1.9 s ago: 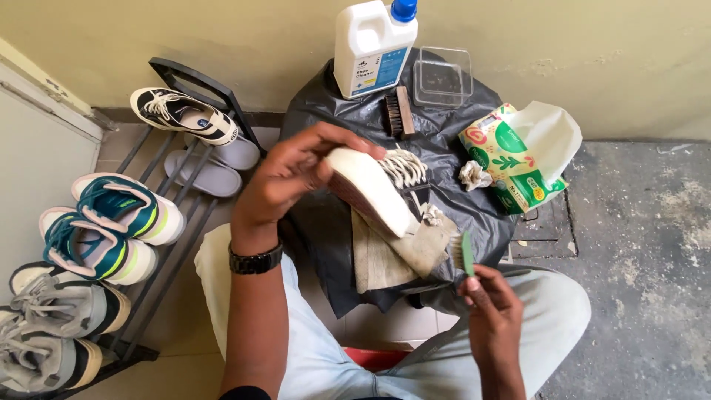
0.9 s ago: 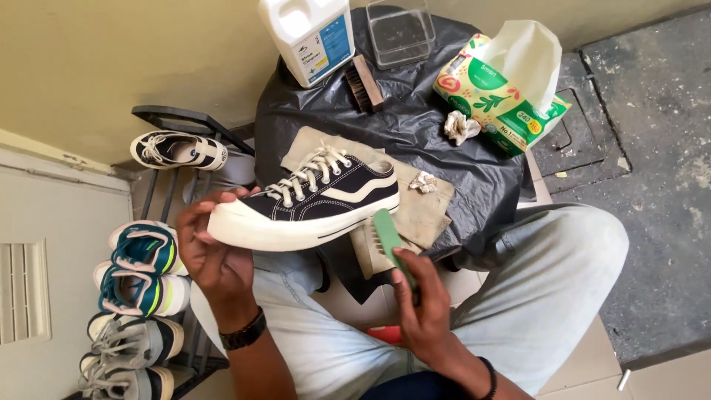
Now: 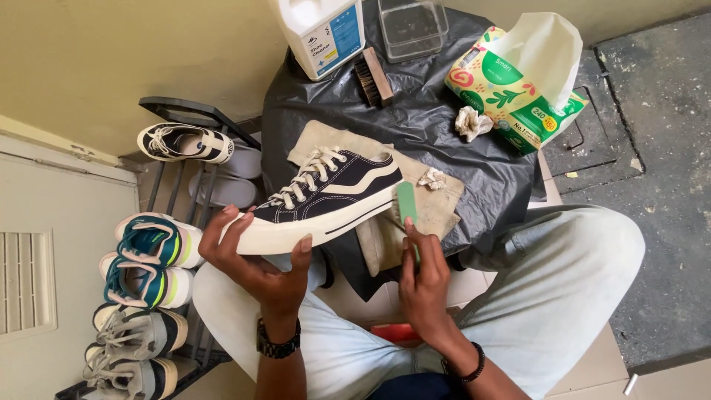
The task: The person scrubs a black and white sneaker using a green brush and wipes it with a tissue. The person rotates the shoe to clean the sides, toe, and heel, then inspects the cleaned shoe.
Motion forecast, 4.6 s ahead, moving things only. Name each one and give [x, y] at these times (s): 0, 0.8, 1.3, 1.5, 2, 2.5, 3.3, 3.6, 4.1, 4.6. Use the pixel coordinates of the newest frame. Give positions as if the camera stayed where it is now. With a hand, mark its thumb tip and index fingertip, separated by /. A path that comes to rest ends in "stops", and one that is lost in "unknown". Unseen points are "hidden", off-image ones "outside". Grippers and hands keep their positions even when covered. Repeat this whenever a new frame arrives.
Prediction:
black and white sneaker: [314, 201] [326, 196] [326, 199] [324, 199] [330, 200] [334, 198] [325, 195] [321, 199] [318, 204] [309, 202]
green brush: [409, 219] [353, 251] [372, 243] [356, 255] [353, 259] [395, 229] [365, 245] [475, 185] [469, 161] [460, 169]
small crumpled tissue: [432, 179] [432, 179] [432, 179] [432, 179] [432, 179] [432, 179] [432, 179] [432, 179] [432, 175] [349, 226]
left hand: [303, 237]/[249, 219] [296, 229]/[259, 218] [295, 232]/[259, 220] [292, 232]/[258, 221] [299, 237]/[265, 224] [307, 235]/[271, 224] [299, 230]/[265, 221] [309, 237]/[262, 223] stops
right hand: [407, 245]/[406, 223] [357, 285]/[354, 254] [370, 276]/[370, 246] [361, 287]/[357, 258] [359, 293]/[354, 263] [396, 262]/[393, 233] [374, 276]/[366, 248] [472, 205]/[475, 187] [432, 183]/[437, 170] [352, 241]/[343, 231]

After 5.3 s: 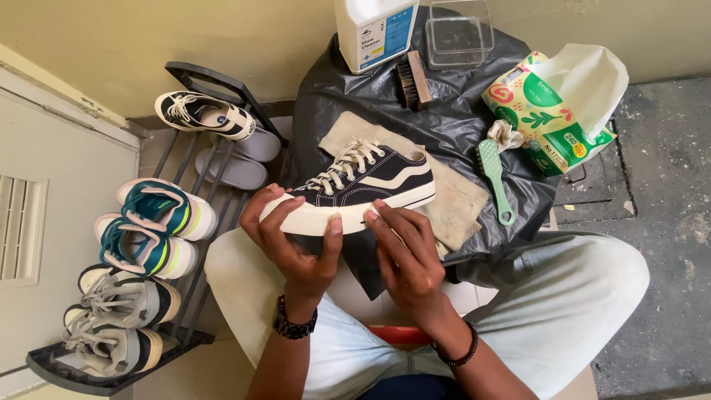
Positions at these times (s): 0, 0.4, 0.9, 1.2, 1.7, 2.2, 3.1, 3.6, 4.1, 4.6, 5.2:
black and white sneaker: [351, 188] [351, 186] [354, 189] [356, 190] [359, 190] [352, 186] [345, 184] [388, 233] [395, 249] [374, 230] [355, 209]
small crumpled tissue: [372, 214] [406, 203] [419, 199] [388, 209] [418, 200] [441, 194] [458, 199] [493, 219] [502, 235] [484, 212] [469, 197]
left hand: [339, 222]/[299, 204] [340, 219]/[299, 202] [344, 221]/[301, 204] [340, 222]/[299, 204] [346, 222]/[305, 205] [327, 213]/[290, 198] [307, 205]/[273, 193] [408, 291]/[379, 279] [412, 305]/[378, 300] [369, 275]/[313, 256] [335, 243]/[281, 226]
right hand: [375, 231]/[366, 215] [410, 212]/[403, 198] [424, 207]/[419, 190] [390, 224]/[381, 209] [443, 189]/[437, 177] [441, 191]/[437, 178] [466, 206]/[465, 181] [495, 228]/[498, 205] [492, 240]/[503, 222] [479, 215]/[485, 203] [508, 185]/[512, 169]

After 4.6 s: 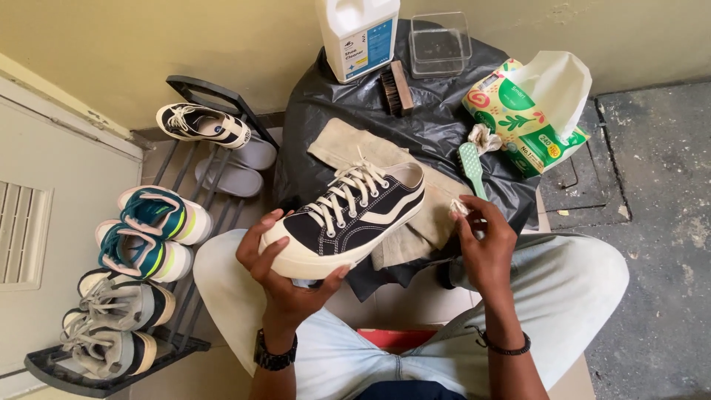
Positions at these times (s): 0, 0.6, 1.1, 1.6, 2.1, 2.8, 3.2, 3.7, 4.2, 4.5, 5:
black and white sneaker: [344, 221] [331, 204] [352, 167] [357, 165] [354, 165] [360, 186] [367, 195] [368, 193] [367, 185] [365, 181] [365, 176]
green brush: [475, 178] [478, 169] [462, 40] [447, 42] [473, 41] [417, 201] [429, 209] [438, 207] [424, 200] [440, 184] [434, 173]
small crumpled tissue: [459, 208] [448, 196] stops
left hand: [342, 265]/[285, 244] [312, 236]/[262, 221] [336, 203]/[286, 187] [343, 202]/[297, 183] [337, 198]/[289, 177] [366, 228]/[316, 203] [384, 246]/[333, 223] [381, 243]/[331, 220] [363, 230]/[317, 206] [355, 223]/[312, 199] [351, 217]/[309, 194]
right hand: [456, 212]/[461, 200] [484, 184]/[487, 168] [482, 44]/[464, 44] [469, 54]/[449, 47] [483, 46]/[478, 38] [429, 218]/[416, 193] [439, 228]/[426, 204] [449, 225]/[436, 201] [439, 213]/[424, 191] [448, 195]/[437, 174] [445, 185]/[434, 165]

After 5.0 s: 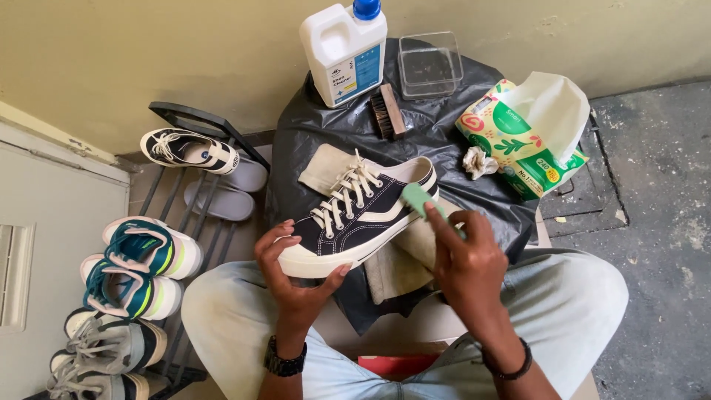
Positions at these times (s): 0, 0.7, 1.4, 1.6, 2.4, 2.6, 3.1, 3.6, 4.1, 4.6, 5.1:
black and white sneaker: [358, 219] [355, 214] [350, 202] [348, 198] [401, 223] [440, 254] [436, 280] [426, 296] [420, 315] [403, 311] [399, 312]
green brush: [430, 211] [443, 203] [475, 190] [476, 190] [545, 252] [601, 333] [515, 348] [555, 348] [505, 336] [478, 344] [465, 349]
left hand: [344, 263]/[298, 241] [335, 257]/[293, 234] [304, 236]/[272, 215] [304, 234]/[264, 209] [300, 257]/[290, 204] [340, 253]/[358, 201] [389, 327]/[358, 241] [425, 348]/[418, 280] [405, 382]/[419, 292] [381, 378]/[398, 288] [375, 382]/[390, 291]
right hand: [441, 223]/[430, 204] [452, 216]/[443, 194] [479, 199]/[480, 179] [462, 196]/[464, 188] [492, 275]/[516, 296] [489, 339]/[550, 285] [424, 337]/[504, 301] [555, 384]/[538, 294] [500, 350]/[485, 307] [476, 370]/[471, 331] [459, 373]/[454, 338]

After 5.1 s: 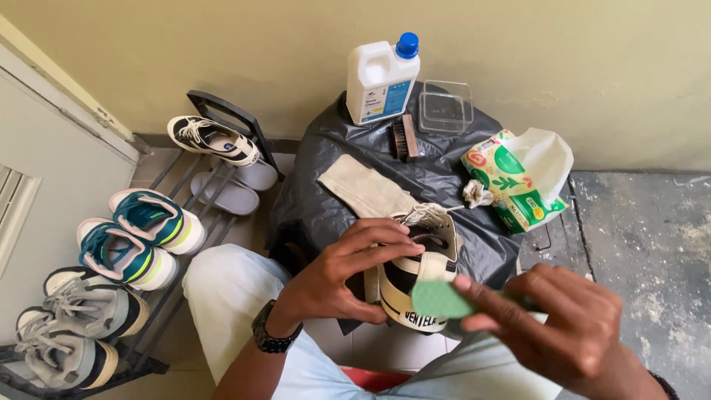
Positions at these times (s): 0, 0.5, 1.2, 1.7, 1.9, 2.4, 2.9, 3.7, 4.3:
black and white sneaker: [420, 264] [414, 260] [410, 260] [412, 263] [411, 256] [408, 252] [423, 268] [400, 268] [394, 264]
green brush: [469, 300] [462, 314] [474, 257] [464, 275] [451, 302] [508, 250] [474, 356] [448, 319] [433, 319]
left hand: [394, 318]/[414, 249] [394, 308]/[408, 244] [386, 304]/[406, 242] [387, 308]/[406, 243] [391, 302]/[404, 240] [392, 305]/[397, 240] [424, 348]/[421, 274] [415, 343]/[391, 270] [408, 350]/[382, 265]
right hand: [461, 323]/[462, 287] [451, 336]/[454, 294] [467, 275]/[470, 239] [456, 296]/[463, 259] [437, 320]/[441, 281] [504, 261]/[516, 230] [484, 366]/[486, 334] [454, 334]/[453, 307] [437, 331]/[440, 302]

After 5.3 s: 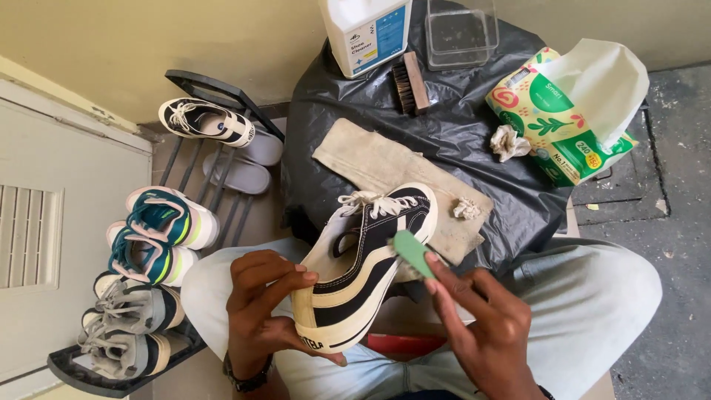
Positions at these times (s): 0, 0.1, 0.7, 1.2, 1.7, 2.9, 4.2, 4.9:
black and white sneaker: [361, 264] [358, 264] [355, 255] [423, 263] [418, 228] [416, 225] [418, 223] [409, 219]
green brush: [425, 266] [431, 245] [473, 159] [496, 159] stops
small crumpled tissue: [465, 209] [465, 209] [465, 209] [465, 215] [496, 209] [441, 221] [434, 305] [426, 293]
left hand: [346, 363]/[310, 275] [337, 356]/[302, 271] [335, 348]/[292, 245] [408, 347]/[411, 327] [418, 315]/[428, 304] [417, 273]/[415, 238] [415, 263]/[422, 233] [379, 254]/[399, 217]
right hand: [429, 287]/[434, 256] [436, 263]/[439, 237] [479, 166]/[480, 153] [466, 223]/[462, 207] [486, 214]/[488, 198] [446, 228]/[438, 215] [438, 312]/[432, 296] [428, 309]/[423, 294]

